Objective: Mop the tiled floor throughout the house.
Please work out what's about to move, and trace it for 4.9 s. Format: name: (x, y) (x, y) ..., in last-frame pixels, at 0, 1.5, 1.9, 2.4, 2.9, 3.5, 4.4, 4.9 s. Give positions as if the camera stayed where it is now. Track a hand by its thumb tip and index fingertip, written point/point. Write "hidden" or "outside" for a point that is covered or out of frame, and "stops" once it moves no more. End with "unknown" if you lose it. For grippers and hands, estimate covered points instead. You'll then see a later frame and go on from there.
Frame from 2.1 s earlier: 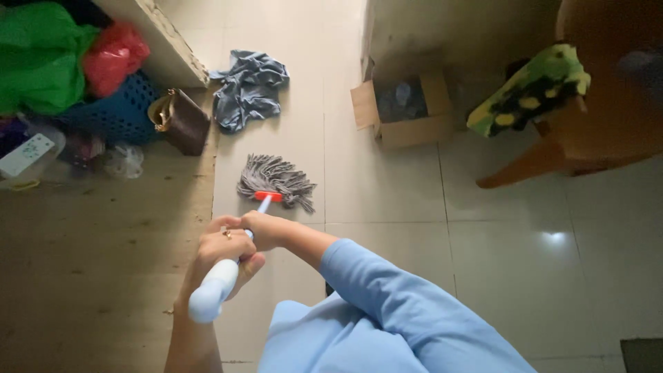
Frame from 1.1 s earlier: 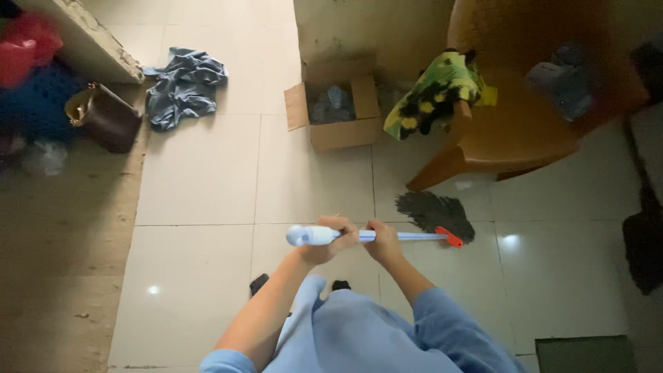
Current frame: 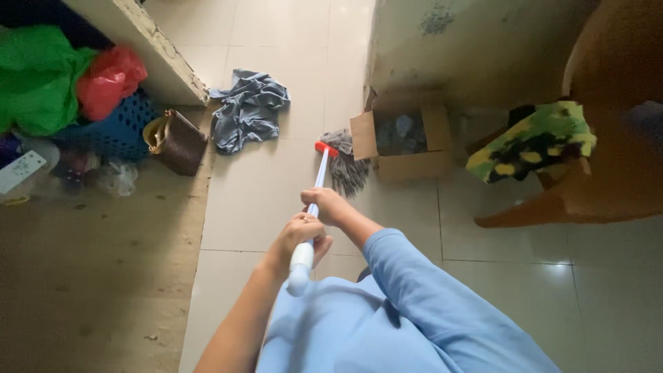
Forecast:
string mop with light blue handle: (319, 182) outside outside outside (313, 33) (271, 168) (476, 242) (345, 167)
left hand: (327, 241)/(314, 246) outside outside (324, 8)/(317, 9) (287, 10)/(284, 22) (226, 179)/(220, 186) (423, 224)/(418, 232) (317, 184)/(304, 185)
right hand: (306, 213)/(310, 207) (312, 18)/(320, 22) (317, 21)/(325, 19) (312, 42)/(320, 38) (279, 80)/(282, 76) (224, 212)/(232, 205) (414, 231)/(423, 238) (297, 183)/(309, 186)

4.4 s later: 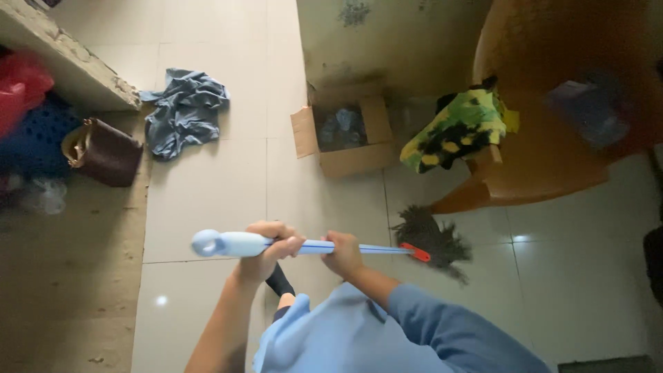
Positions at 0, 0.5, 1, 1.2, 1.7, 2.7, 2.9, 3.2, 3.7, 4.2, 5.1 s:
string mop with light blue handle: (368, 249) (216, 185) (184, 102) (184, 59) outside outside outside outside outside outside outside
left hand: (296, 241)/(291, 249) (153, 215)/(132, 218) (159, 131)/(151, 139) (165, 80)/(158, 88) outside outside outside outside outside outside outside
right hand: (320, 239)/(329, 246) (183, 202)/(197, 204) (181, 143)/(176, 135) (174, 101)/(181, 99) (165, 26)/(176, 26) outside outside outside outside outside outside

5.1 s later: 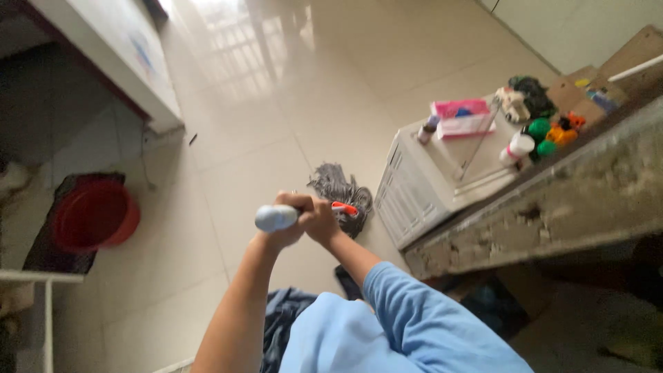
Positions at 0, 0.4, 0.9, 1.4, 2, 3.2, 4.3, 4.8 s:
string mop with light blue handle: (336, 209) (318, 264) (416, 344) outside outside outside outside outside
left hand: (316, 216)/(304, 218) (327, 255)/(318, 265) (445, 327)/(434, 340) outside outside outside outside unknown
right hand: (293, 209)/(297, 206) (306, 259)/(310, 264) (389, 331)/(390, 329) outside outside outside outside outside

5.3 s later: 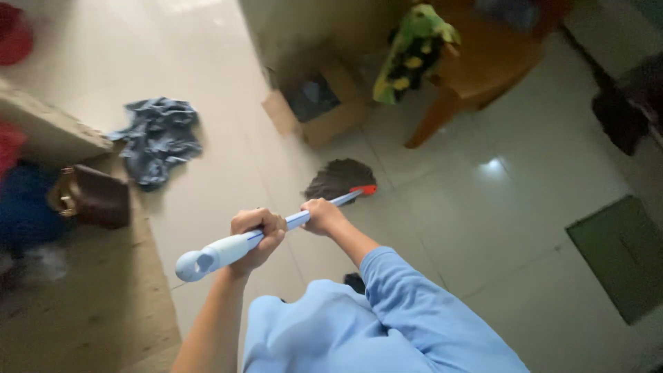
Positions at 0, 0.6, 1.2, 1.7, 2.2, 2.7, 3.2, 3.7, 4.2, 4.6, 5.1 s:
string mop with light blue handle: (336, 202) (416, 201) (243, 242) (120, 321) (171, 289) (308, 239) (414, 231) (274, 328) outside outside (330, 311)
left hand: (281, 230)/(261, 236) (361, 229)/(358, 228) (202, 325)/(192, 329) (146, 370)/outside outside (292, 248)/(281, 252) (378, 261)/(371, 257) outside outside outside outside
right hand: (300, 226)/(304, 220) (370, 216)/(377, 221) (203, 286)/(219, 284) outside/(145, 361) (156, 345)/(162, 334) (307, 247)/(311, 238) (385, 235)/(389, 233) (253, 326)/(266, 321) outside outside (316, 312)/(318, 306)

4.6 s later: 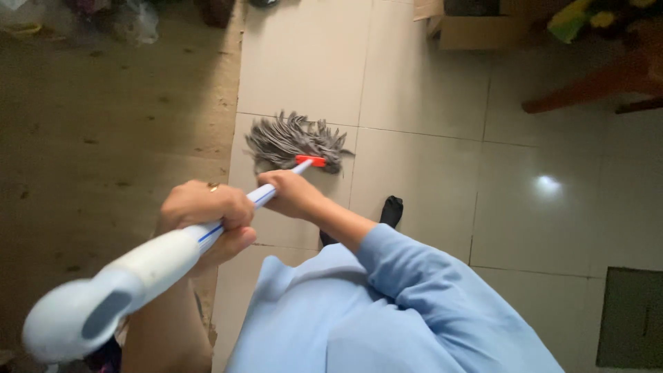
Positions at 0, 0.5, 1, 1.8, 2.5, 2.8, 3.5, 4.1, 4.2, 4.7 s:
string mop with light blue handle: (267, 192) (445, 181) (463, 189) (219, 182) (298, 145) (296, 243) outside (312, 370) (313, 327) (313, 326)
left hand: (256, 231)/(228, 226) (398, 197)/(392, 193) (422, 222)/(414, 221) (266, 231)/(258, 238) (338, 189)/(333, 204) (343, 312)/(344, 327) outside outside outside outside
right hand: (260, 203)/(269, 192) (404, 184)/(410, 180) (403, 186)/(415, 192) (246, 210)/(242, 198) (312, 171)/(307, 165) (304, 262)/(311, 250) outside (335, 369)/(332, 361) (331, 338)/(331, 326) (327, 335)/(332, 328)

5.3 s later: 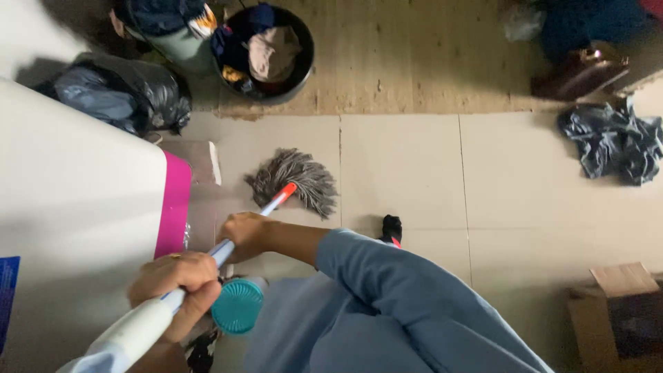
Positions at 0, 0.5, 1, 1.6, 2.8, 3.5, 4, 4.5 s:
string mop with light blue handle: (266, 210) (387, 108) (420, 47) outside outside outside outside outside
left hand: (217, 279)/(200, 284) (375, 156)/(356, 160) (427, 19)/(420, 29) outside outside outside outside outside
right hand: (224, 262)/(227, 253) (331, 155)/(345, 157) (393, 63)/(399, 59) outside outside outside outside outside

